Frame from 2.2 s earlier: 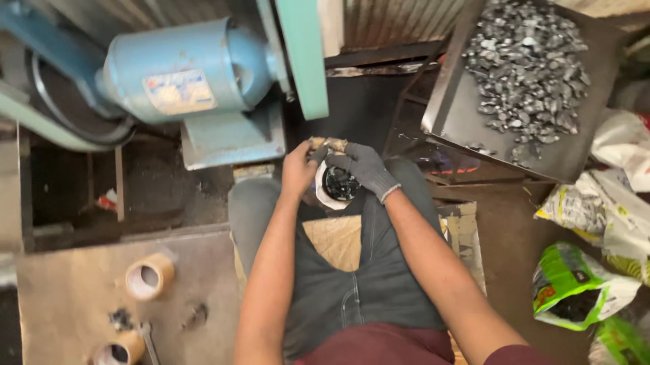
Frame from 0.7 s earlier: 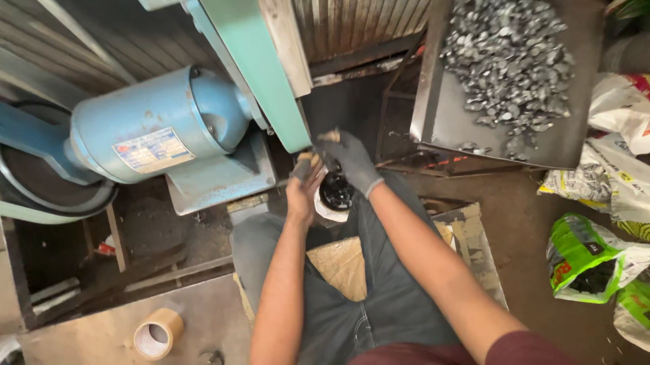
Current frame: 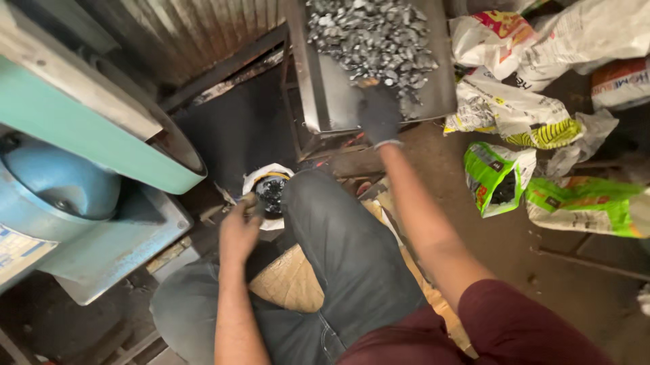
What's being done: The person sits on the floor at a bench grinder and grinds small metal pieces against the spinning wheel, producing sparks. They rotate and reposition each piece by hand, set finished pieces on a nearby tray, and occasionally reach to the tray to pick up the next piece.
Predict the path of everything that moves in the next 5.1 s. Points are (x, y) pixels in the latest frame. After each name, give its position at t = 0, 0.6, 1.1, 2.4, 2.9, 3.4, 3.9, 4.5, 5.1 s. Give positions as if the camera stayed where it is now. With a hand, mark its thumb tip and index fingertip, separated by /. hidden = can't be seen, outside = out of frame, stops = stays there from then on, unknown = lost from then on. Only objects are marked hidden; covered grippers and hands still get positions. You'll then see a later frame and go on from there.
small metal piece: hidden (326, 96) (304, 116) (224, 186) (219, 173) (232, 197) (213, 184) (228, 187) (214, 176)
left hand: (257, 217)/(250, 198) (268, 210)/(260, 189) (268, 202)/(259, 182) (224, 207)/(216, 195) (218, 198)/(219, 180) (221, 206)/(214, 192) (209, 201)/(200, 193) (216, 200)/(219, 191) (205, 206)/(217, 192)
right hand: (356, 100)/(358, 89) (326, 96)/(324, 84) (297, 127)/(306, 103) (235, 200)/(234, 184) (226, 168)/(223, 171) (238, 206)/(234, 188) (219, 189)/(226, 186) (230, 189)/(227, 174) (238, 164)/(232, 154)

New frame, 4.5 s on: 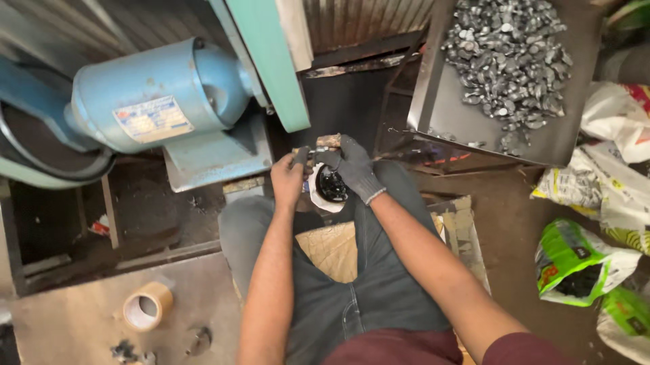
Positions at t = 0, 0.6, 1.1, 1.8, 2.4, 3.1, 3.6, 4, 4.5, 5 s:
small metal piece: (317, 151) (311, 138) hidden hidden hidden hidden hidden hidden hidden hidden
small metal piece: hidden hidden hidden (325, 160) (311, 139) (319, 158) (314, 134) (318, 149) (309, 140) (314, 141)
left hand: (301, 159)/(306, 153) (293, 159)/(305, 152) (349, 197)/(348, 178) (311, 169)/(303, 149) (299, 161)/(305, 145) (308, 163)/(309, 161) (300, 157)/(311, 143) (305, 160)/(306, 149) (298, 157)/(294, 148) (298, 157)/(297, 146)
right hand: (321, 152)/(323, 140) (335, 134)/(333, 124) (472, 133)/(482, 126) (326, 178)/(324, 161) (312, 141)/(314, 146) (318, 167)/(321, 149) (323, 136)/(319, 135) (324, 155)/(323, 142) (311, 154)/(312, 150) (315, 147)/(315, 135)

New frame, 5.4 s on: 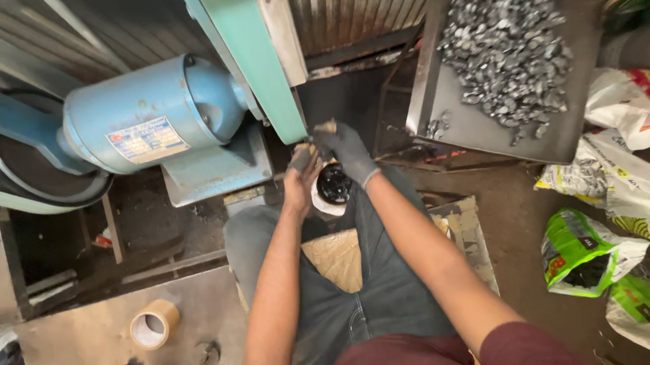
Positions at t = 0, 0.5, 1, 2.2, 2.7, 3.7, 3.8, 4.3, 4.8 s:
small metal piece: hidden hidden (401, 102) (309, 148) (311, 147) (304, 148) (302, 148) (317, 159) (310, 137)
left hand: (301, 160)/(311, 148) (305, 175)/(308, 169) (333, 179)/(337, 157) (303, 166)/(304, 154) (303, 166)/(305, 151) (296, 164)/(293, 153) (297, 161)/(294, 153) (298, 170)/(302, 159) (293, 158)/(305, 146)
right hand: (321, 137)/(318, 134) (381, 127)/(383, 119) (401, 113)/(412, 98) (310, 168)/(312, 160) (321, 146)/(319, 147) (309, 157)/(309, 153) (308, 154)/(311, 157) (318, 163)/(318, 149) (318, 129)/(314, 126)

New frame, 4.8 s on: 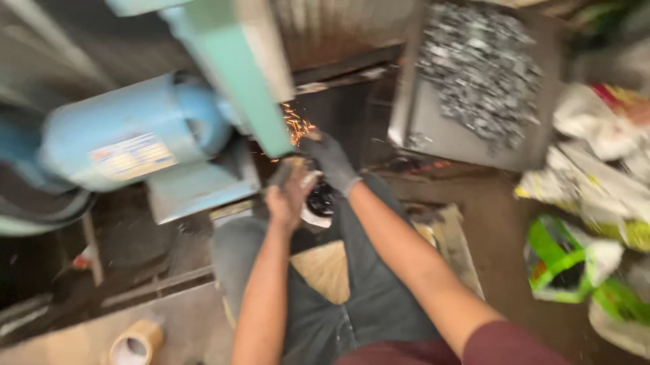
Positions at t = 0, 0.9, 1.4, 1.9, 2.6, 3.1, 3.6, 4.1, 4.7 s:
small metal piece: hidden hidden (315, 193) hidden hidden (291, 143) (293, 141) (294, 140) (287, 147)
left hand: (281, 171)/(293, 159) (333, 197)/(333, 178) (307, 194)/(306, 177) (321, 189)/(323, 175) (292, 167)/(289, 147) (281, 156)/(289, 149) (281, 174)/(282, 166) (282, 160)/(289, 150) (279, 164)/(276, 158)
right hand: (305, 143)/(301, 140) (403, 122)/(405, 107) (320, 207)/(314, 179) (321, 212)/(319, 186) (307, 168)/(302, 163) (289, 148)/(287, 148) (303, 165)/(299, 154) (304, 145)/(300, 138) (292, 152)/(293, 150)

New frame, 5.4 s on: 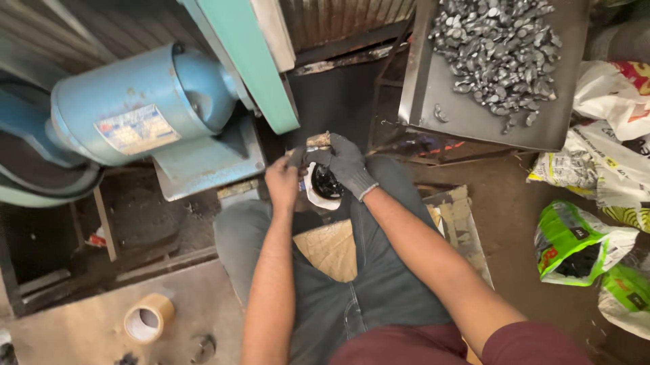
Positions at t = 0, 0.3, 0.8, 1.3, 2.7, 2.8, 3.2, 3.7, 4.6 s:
small metal piece: (310, 150) (304, 132) hidden hidden hidden hidden hidden hidden hidden
small metal piece: hidden hidden hidden (326, 143) (318, 149) (315, 150) (301, 127) (310, 151) (303, 144)
left hand: (294, 162)/(298, 150) (289, 156)/(305, 139) (342, 207)/(352, 189) (322, 148)/(319, 119) (295, 160)/(295, 149) (298, 159)/(299, 156) (289, 146)/(299, 132) (293, 163)/(293, 144) (288, 155)/(289, 146)
right hand: (313, 150)/(313, 139) (307, 118)/(304, 116) (442, 114)/(444, 117) (339, 143)/(341, 127) (306, 158)/(305, 142) (309, 158)/(305, 142) (309, 118)/(305, 120) (310, 165)/(310, 156) (306, 149)/(304, 133)

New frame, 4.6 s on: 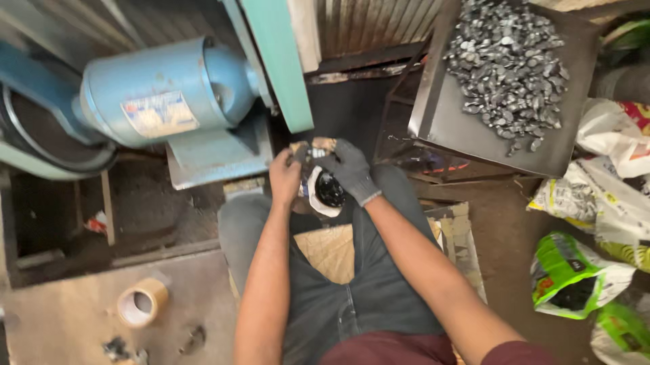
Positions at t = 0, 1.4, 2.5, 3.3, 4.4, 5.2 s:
small metal piece: hidden (451, 135) (315, 158) (312, 143) (323, 160) (328, 180)
left hand: (299, 162)/(301, 154) (338, 199)/(341, 178) (309, 168)/(302, 148) (301, 167)/(309, 154) (311, 170)/(313, 164) (311, 188)/(316, 185)
right hand: (318, 159)/(319, 143) (448, 137)/(458, 126) (314, 181)/(313, 176) (316, 152)/(311, 153) (323, 169)/(324, 151) (333, 187)/(334, 170)

